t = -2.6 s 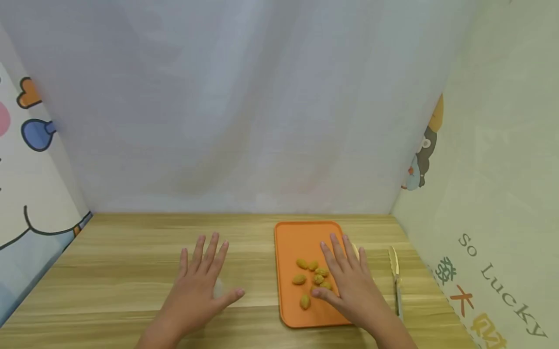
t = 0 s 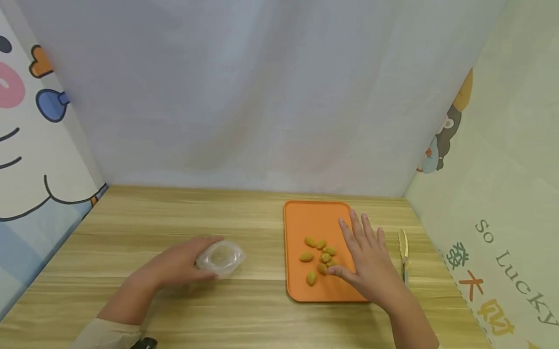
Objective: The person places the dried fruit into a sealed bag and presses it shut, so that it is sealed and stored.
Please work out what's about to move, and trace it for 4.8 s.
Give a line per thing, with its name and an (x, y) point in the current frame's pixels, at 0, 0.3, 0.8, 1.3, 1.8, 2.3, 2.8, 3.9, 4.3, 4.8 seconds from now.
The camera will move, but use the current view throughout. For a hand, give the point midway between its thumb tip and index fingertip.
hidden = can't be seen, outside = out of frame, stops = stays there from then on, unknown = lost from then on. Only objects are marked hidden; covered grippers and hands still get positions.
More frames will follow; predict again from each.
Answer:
small clear plastic bag: (220, 259) (224, 243) (218, 241) (205, 246) (214, 243) (219, 242) (209, 244) (211, 245) (209, 249) (210, 250)
metal tongs with yellow tips: (404, 263) (404, 263) (404, 263) (404, 263) (404, 263) (391, 269) (388, 267) (394, 256) (394, 253) (399, 255)
left hand: (221, 251) (225, 239) (225, 240) (220, 247) (220, 245) (219, 244) (219, 245) (219, 248) (218, 251) (218, 253)
right hand: (327, 241) (334, 237) (363, 226) (385, 233) (391, 259) (388, 264) (383, 259) (396, 256) (395, 254) (401, 259)

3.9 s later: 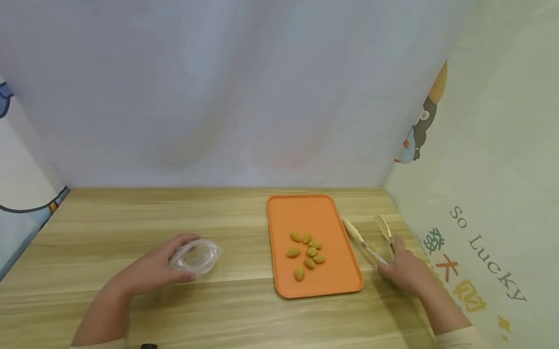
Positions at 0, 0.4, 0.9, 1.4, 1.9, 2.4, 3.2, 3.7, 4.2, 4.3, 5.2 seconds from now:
metal tongs with yellow tips: (378, 246) (376, 243) (380, 244) (393, 238) (389, 234) (377, 248) (363, 265) (356, 264) (353, 262) (353, 261) (354, 256)
right hand: (379, 245) (378, 243) (383, 247) (391, 239) (384, 243) (379, 259) (370, 272) (365, 272) (363, 271) (363, 271) (365, 266)

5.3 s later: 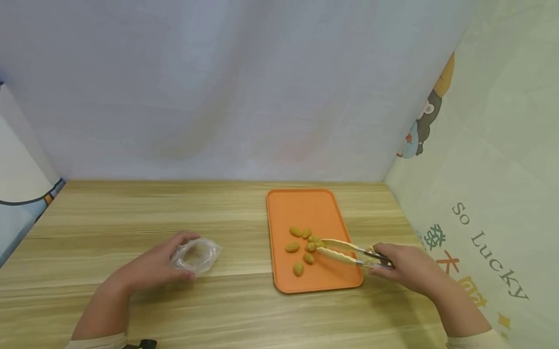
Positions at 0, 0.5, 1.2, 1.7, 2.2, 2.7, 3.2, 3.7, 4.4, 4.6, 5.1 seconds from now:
metal tongs with yellow tips: (358, 257) (354, 254) (340, 249) (326, 246) (315, 243) (303, 241) (285, 240) (266, 240) (251, 241) (246, 241) (238, 243)
yellow-brown almond: (319, 244) (314, 242) (299, 239) (286, 236) (274, 235) (261, 235) (243, 237) (223, 240) (207, 242) (203, 243) (195, 246)
right hand: (364, 261) (361, 260) (347, 256) (333, 252) (325, 249) (315, 248) (298, 246) (280, 245) (264, 244) (258, 243) (250, 244)

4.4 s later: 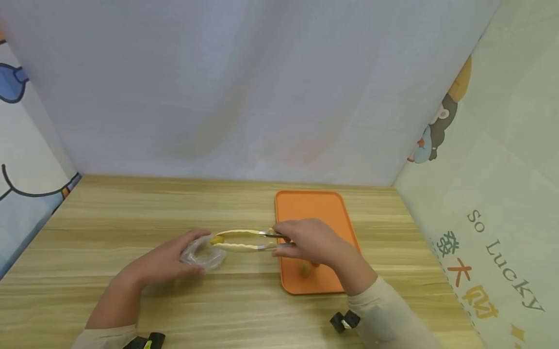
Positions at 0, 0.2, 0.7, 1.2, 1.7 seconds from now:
metal tongs with yellow tips: (261, 240) (257, 241) (248, 242) (246, 241) (254, 247)
yellow-brown almond: (218, 239) (213, 241) (205, 244) (199, 255) (203, 263)
right hand: (274, 244) (268, 243) (260, 244) (257, 243) (266, 250)

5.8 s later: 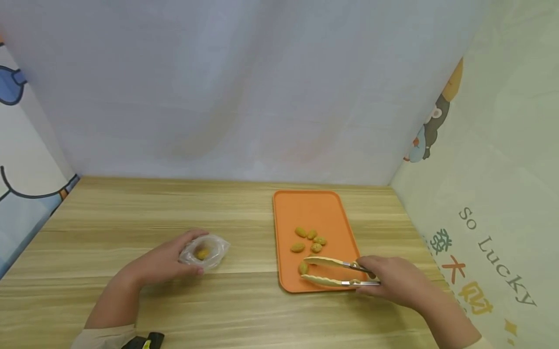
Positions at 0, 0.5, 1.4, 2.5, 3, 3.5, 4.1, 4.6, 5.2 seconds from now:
metal tongs with yellow tips: (342, 274) (342, 274) (340, 273) (337, 268) (330, 266) (321, 262) (309, 257) (296, 252) (280, 247)
yellow-brown almond: (303, 268) (303, 268) (302, 266) (297, 262) (289, 258) (281, 255) (266, 251) (254, 247) (238, 244)
right hand: (350, 277) (348, 275) (347, 276) (341, 269) (335, 267) (328, 265) (316, 260) (303, 254) (289, 249)

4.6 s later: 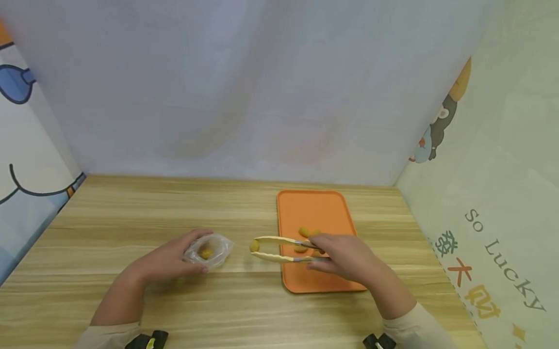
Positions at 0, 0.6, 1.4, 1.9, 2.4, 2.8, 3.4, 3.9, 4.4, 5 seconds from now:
small clear plastic bag: (209, 251) (208, 251) (201, 270) stops
metal tongs with yellow tips: (298, 252) (282, 247) (263, 261) (254, 260) (249, 261) (248, 260) (262, 261) (278, 260) (298, 260) (320, 262)
yellow-brown almond: (206, 253) (207, 253) (199, 273) stops
yellow-brown almond: (255, 246) (240, 243) (218, 261) (208, 263) (203, 263) (208, 266) (206, 271) stops
left hand: (212, 243) (212, 243) (205, 262) stops
right hand: (304, 254) (291, 249) (276, 263) (268, 262) (263, 263) (262, 263) (274, 265) (286, 263) (304, 259) (324, 262)

